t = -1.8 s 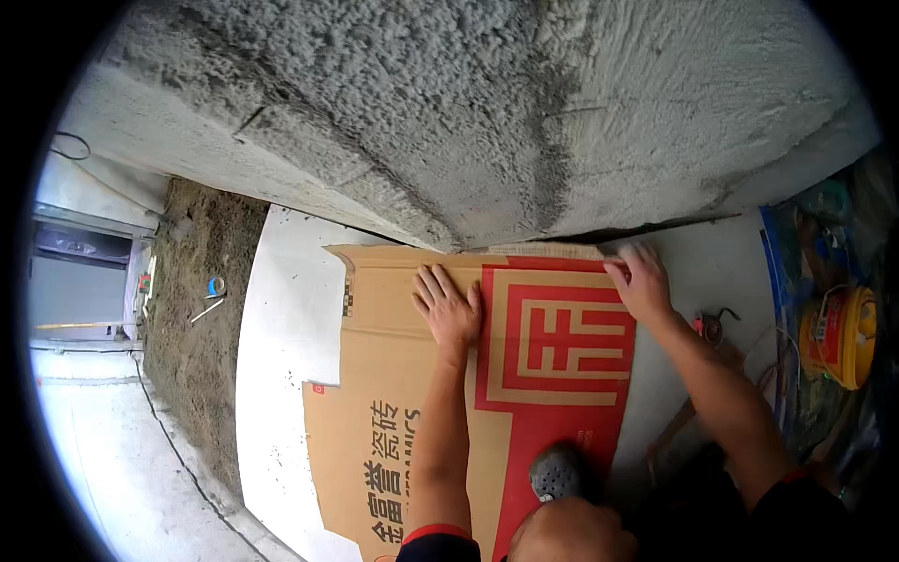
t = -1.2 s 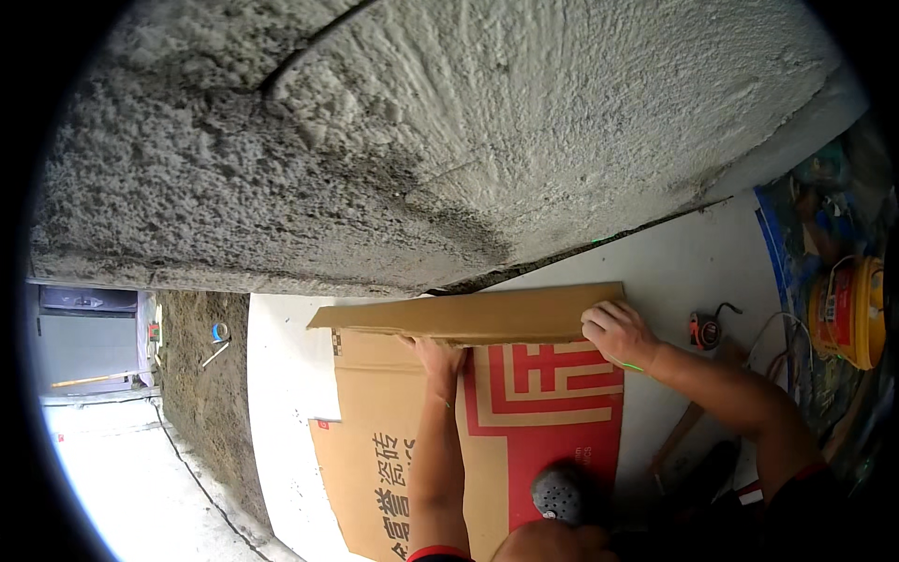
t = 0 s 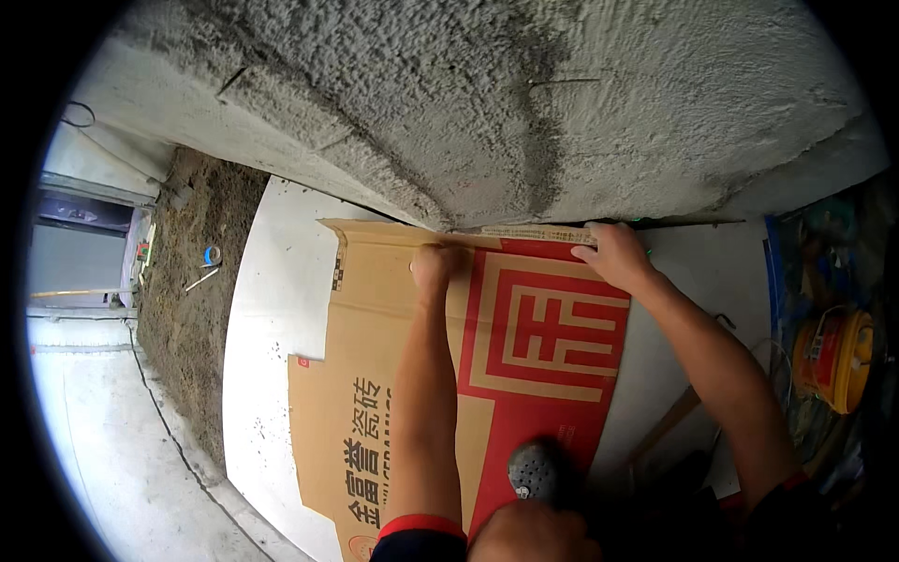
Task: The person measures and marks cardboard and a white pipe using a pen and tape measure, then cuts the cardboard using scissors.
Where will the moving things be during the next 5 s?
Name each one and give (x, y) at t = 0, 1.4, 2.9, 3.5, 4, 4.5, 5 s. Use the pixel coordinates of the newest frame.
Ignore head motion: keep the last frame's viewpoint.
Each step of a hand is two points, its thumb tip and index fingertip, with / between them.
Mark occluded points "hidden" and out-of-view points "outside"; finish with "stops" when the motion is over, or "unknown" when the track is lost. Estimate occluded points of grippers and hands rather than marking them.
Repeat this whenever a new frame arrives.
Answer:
left hand: (459, 248)/(450, 247) (437, 257)/(435, 253) (389, 297)/(363, 290) (481, 278)/(440, 251) (426, 255)/(378, 242) (463, 275)/(435, 251) (461, 278)/(440, 249)
right hand: (573, 250)/(589, 241) (567, 299)/(553, 288) (569, 308)/(550, 284) (500, 315)/(501, 269) unknown

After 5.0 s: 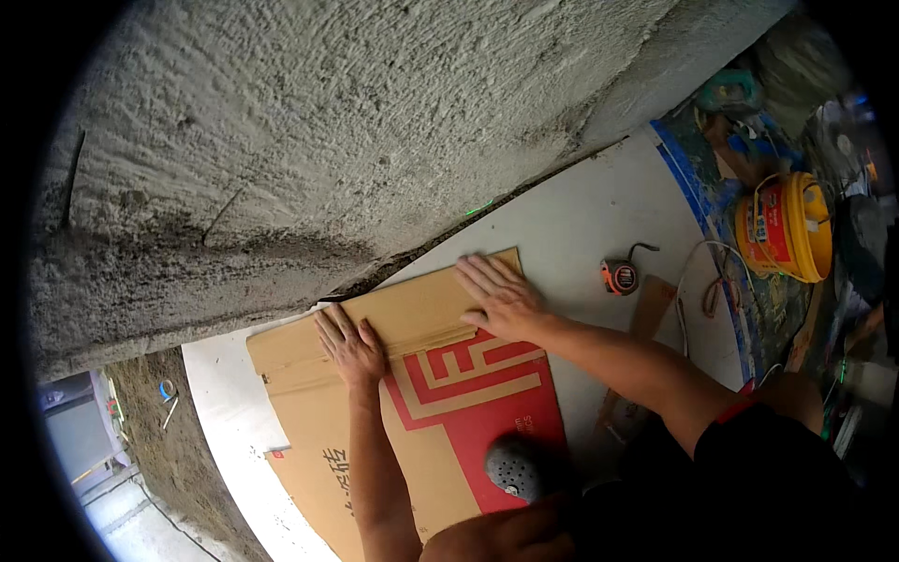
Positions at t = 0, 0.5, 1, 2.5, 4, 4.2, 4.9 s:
flattened brown and red cardboard box: (405, 424) (401, 428) (400, 425) (429, 428) (548, 383) stops
left hand: (364, 322)/(334, 305) (371, 316)/(336, 302) (363, 324)/(340, 303) (459, 299)/(437, 263) (495, 310)/(483, 269) (468, 331)/(474, 302) (440, 343)/(421, 315)
right hand: (467, 316)/(462, 271) (480, 313)/(481, 267) (364, 329)/(348, 307) (619, 408)/(635, 397) (732, 444)/(732, 451) (715, 442)/(713, 447) (723, 382)/(721, 383)

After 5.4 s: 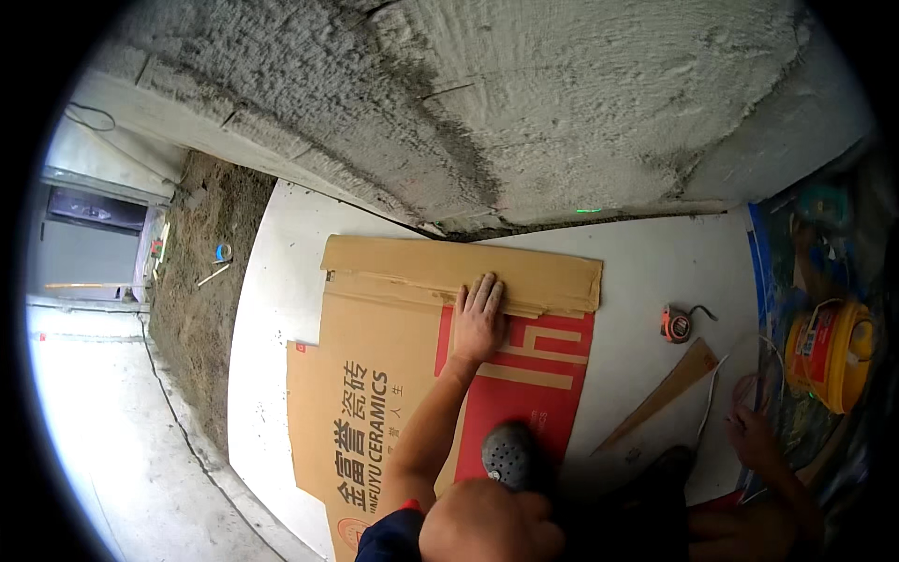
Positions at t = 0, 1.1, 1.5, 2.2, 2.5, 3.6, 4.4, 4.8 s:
flattened brown and red cardboard box: (433, 377) (426, 381) (433, 371) (447, 349) (445, 347) (452, 343) (450, 354) (437, 368)
white marker pen: hidden (652, 410) (648, 384) hidden hidden (592, 262) (618, 239) (620, 242)
left hand: (500, 314)/(499, 282) (491, 255)/(456, 243) (510, 245)/(459, 243) (509, 251)/(452, 243) (507, 249)/(451, 242) (529, 268)/(510, 242) (584, 281)/(585, 247) (585, 283)/(586, 247)
right hand: (730, 426)/(734, 423) (640, 417)/(642, 407) (637, 385)/(634, 374) (588, 273)/(580, 239) (585, 276)/(585, 243) (587, 257)/(578, 242) (598, 227)/(598, 227) (599, 228)/(599, 226)

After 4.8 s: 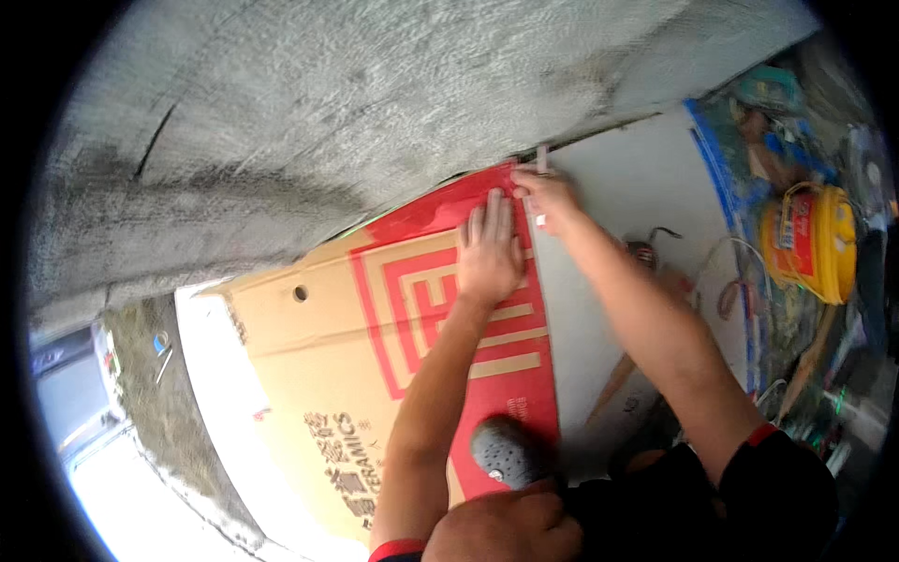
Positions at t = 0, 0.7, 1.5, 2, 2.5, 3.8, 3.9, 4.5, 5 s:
flattened brown and red cardboard box: (389, 399) (393, 396) (396, 396) (403, 391) (396, 397) (404, 393) stops
white marker pen: (542, 180) (546, 190) (554, 198) (552, 246) (539, 277) (442, 292) (423, 288) (383, 270) (380, 265)
left hand: (516, 241)/(504, 200) (503, 260)/(475, 224) (375, 273)/(359, 254) (386, 290)/(375, 276) (365, 282)/(356, 254) (351, 253)/(340, 263) stops
right hand: (513, 172)/(512, 170) (520, 176)/(520, 175) (528, 194)/(525, 197) (546, 244)/(544, 242) (532, 269)/(522, 262) (440, 302)/(441, 302) (418, 293)/(423, 300) (374, 273)/(384, 281) (373, 269)/(382, 279)

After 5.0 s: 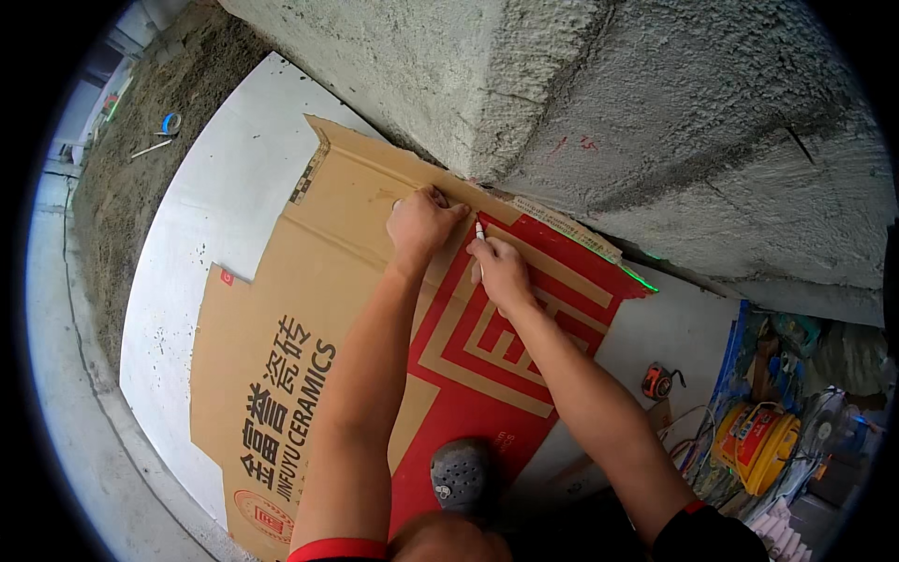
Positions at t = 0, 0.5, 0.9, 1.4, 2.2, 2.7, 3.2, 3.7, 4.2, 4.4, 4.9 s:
white marker pen: (482, 243) (482, 241) (482, 240) (485, 243) (498, 300) (500, 300) (497, 311) (387, 176) (367, 122) (368, 119) (362, 124)
left hand: (465, 211)/(437, 214) (469, 213)/(438, 215) (470, 211)/(439, 215) (470, 210)/(440, 215) (378, 184)/(368, 144) (372, 155)/(362, 133) (375, 159)/(368, 135) (363, 153)/(363, 135) (365, 150)/(363, 131) (363, 148)/(361, 128) (364, 146)/(366, 123)
right hand: (476, 241)/(469, 254) (476, 242)/(471, 257) (477, 241)/(471, 254) (482, 248)/(475, 261) (491, 300)/(495, 312) (494, 303)/(497, 314) (489, 312)/(495, 320) (382, 193)/(380, 177) (375, 147)/(361, 126) (376, 145)/(363, 125) (363, 133)/(362, 115)

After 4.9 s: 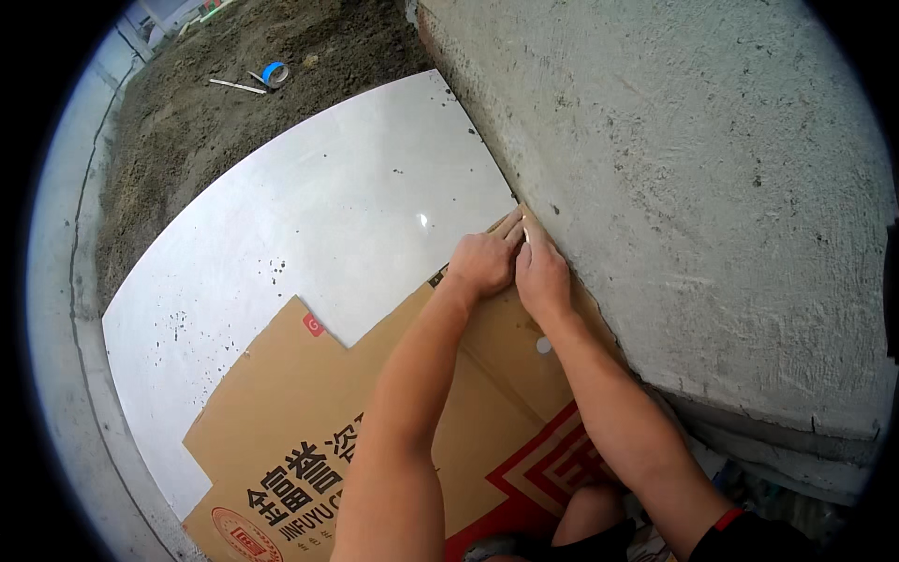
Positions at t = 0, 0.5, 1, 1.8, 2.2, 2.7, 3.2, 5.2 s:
flattened brown and red cardboard box: (471, 466) (471, 466) (471, 466) (471, 466) (475, 464) (485, 449) (502, 424) (512, 451)
white marker pen: (527, 232) hidden hidden (550, 376) (642, 465) (620, 454) (612, 458) (673, 434)
left hand: (516, 253)/(522, 226) (511, 251)/(519, 220) (512, 253)/(516, 224) (503, 249)/(514, 228) (500, 238)/(503, 207) (625, 449)/(654, 444) (627, 427)/(652, 413) (633, 435)/(659, 418)
right hand: (527, 244)/(528, 221) (527, 238)/(524, 219) (525, 236)/(524, 214) (564, 396)/(569, 367) (641, 468)/(651, 452) (617, 463)/(623, 456) (612, 467)/(617, 465) (675, 434)/(673, 435)

